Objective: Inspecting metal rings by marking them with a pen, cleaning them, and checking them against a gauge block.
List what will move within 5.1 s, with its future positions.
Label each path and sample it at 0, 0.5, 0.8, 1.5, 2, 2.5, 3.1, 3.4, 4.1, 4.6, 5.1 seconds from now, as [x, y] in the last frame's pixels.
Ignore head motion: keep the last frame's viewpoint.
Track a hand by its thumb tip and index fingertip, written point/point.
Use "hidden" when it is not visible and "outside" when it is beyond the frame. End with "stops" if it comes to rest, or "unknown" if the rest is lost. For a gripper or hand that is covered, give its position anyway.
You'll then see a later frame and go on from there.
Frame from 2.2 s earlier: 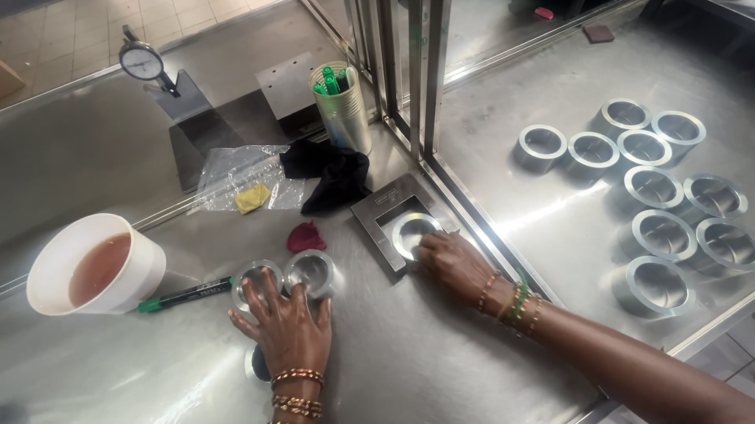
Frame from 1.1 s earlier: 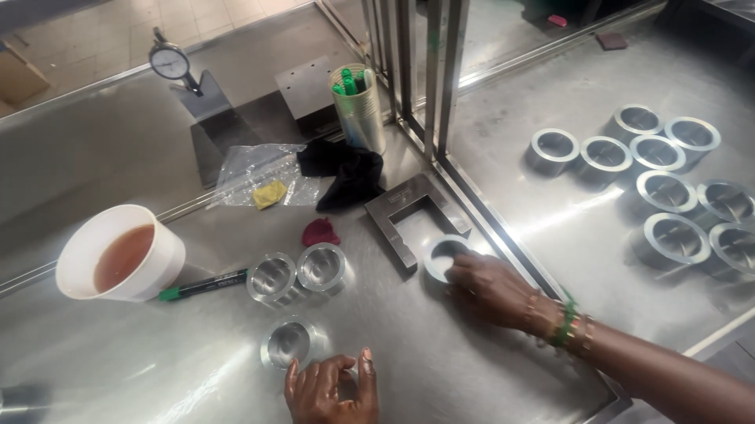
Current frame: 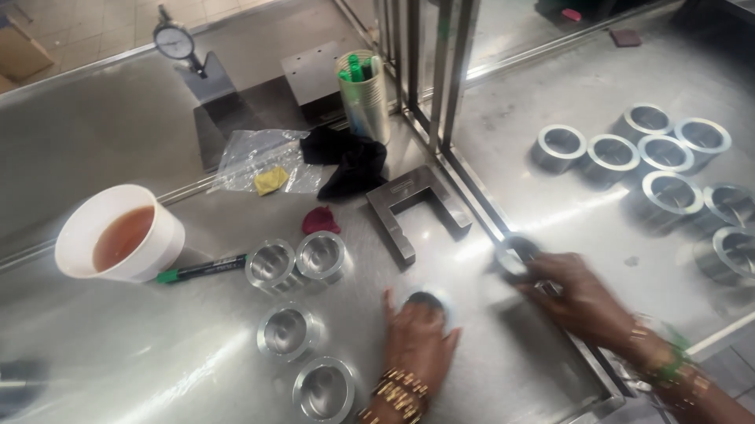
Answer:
shiny metal ring: [425, 310] [333, 338] [324, 344] [324, 344] [277, 369] [252, 378] stops
shiny metal ring: [284, 331] [284, 331] [284, 331] [284, 331] [223, 350] [208, 349] stops
shiny metal ring: [516, 256] [417, 222] [417, 221] [407, 317] [329, 326] [309, 329] stops
shiny metal ring: [670, 196] [670, 196] [670, 196] [533, 231] [417, 230] [413, 231] [418, 235] [437, 307] outside stops
shiny metal ring: [559, 146] [559, 146] [559, 146] [559, 146] [559, 146] [542, 148] [520, 207] [474, 234] [419, 229] [448, 295] [358, 359]
shiny metal ring: [611, 157] [611, 157] [611, 157] [611, 157] [611, 157] [611, 157] [611, 157] [611, 157] [611, 157] [608, 160] [436, 254]
left hand: [457, 331]/[439, 322] [374, 313]/[349, 302] [454, 247]/[428, 221] [425, 351]/[409, 336] [353, 350]/[317, 336] [448, 282]/[409, 239] [459, 251]/[436, 246] [472, 320]/[456, 310] [433, 279]/[414, 269] [469, 321]/[453, 305] [384, 383]/[359, 367]
right hand: [520, 287]/[517, 286] [424, 252]/[427, 252] [561, 202]/[575, 177] [538, 250]/[537, 246] [422, 263]/[421, 257] [520, 166]/[534, 156] [517, 231]/[520, 223] [475, 269]/[481, 265] [444, 233]/[433, 220] [579, 178]/[590, 178] [437, 283]/[436, 277]

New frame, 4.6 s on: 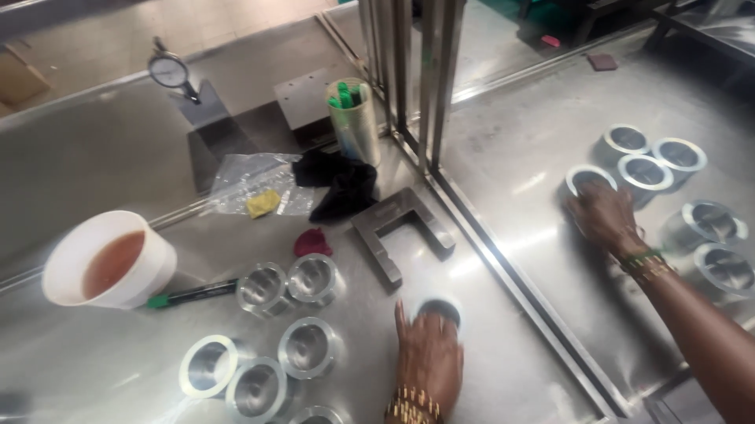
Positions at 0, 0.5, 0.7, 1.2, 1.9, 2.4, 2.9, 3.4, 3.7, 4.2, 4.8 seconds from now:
shiny metal ring: [438, 318] [348, 384] [323, 404] [298, 406] [298, 406] [298, 406] outside outside outside outside outside
shiny metal ring: [590, 185] [424, 276] [405, 259] [407, 245] [429, 260] [355, 384] [337, 390] outside stops
shiny metal ring: [643, 177] [643, 177] [643, 177] [643, 177] [631, 188] [428, 286] [398, 249] [403, 252] [403, 252] [430, 274] [359, 404]
shiny metal ring: [623, 143] [623, 143] [623, 143] [623, 143] [623, 143] [623, 143] [623, 143] [623, 143] [611, 169] [555, 238] [412, 268]
left hand: [458, 344]/[442, 328] [372, 410]/[347, 393] [352, 421]/[327, 406] [416, 285]/[394, 274] [454, 271]/[430, 270] [385, 408]/[357, 385] [357, 419]/[331, 398] [294, 422]/[277, 411] [397, 331]/[374, 299] [461, 287]/[440, 285] [395, 417]/[373, 416]
right hand: [564, 202]/[575, 202] [425, 306]/[425, 300] [405, 284]/[417, 290] [412, 274]/[412, 265] [601, 195]/[612, 195] [432, 314]/[431, 308] [390, 275]/[397, 271] [563, 175]/[583, 154] [588, 180]/[597, 174] [543, 256]/[554, 256] [414, 300]/[418, 300]

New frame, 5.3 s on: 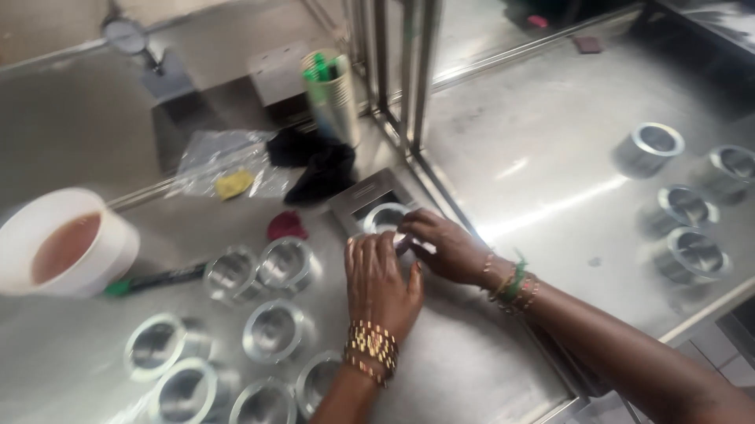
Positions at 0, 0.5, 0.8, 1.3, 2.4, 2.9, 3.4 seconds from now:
shiny metal ring: [387, 223] [415, 264] [393, 304] [345, 334] hidden hidden hidden
shiny metal ring: [651, 146] [641, 142] [557, 178] [391, 253] [401, 222] [371, 308] [317, 332]
shiny metal ring: [681, 208] [681, 208] [681, 208] [681, 208] [681, 206] [490, 234] [386, 225]
left hand: [418, 264]/[390, 234] [451, 307]/[427, 273] [413, 336]/[406, 317] [373, 361]/[362, 347] [436, 259]/[405, 232] [404, 334]/[384, 324] [356, 356]/[332, 340]
right hand: [417, 240]/[410, 227] [598, 156]/[626, 146] [551, 190]/[561, 195] [402, 276]/[406, 274] [641, 219]/[668, 216] [498, 259]/[487, 247] [386, 251]/[396, 253]

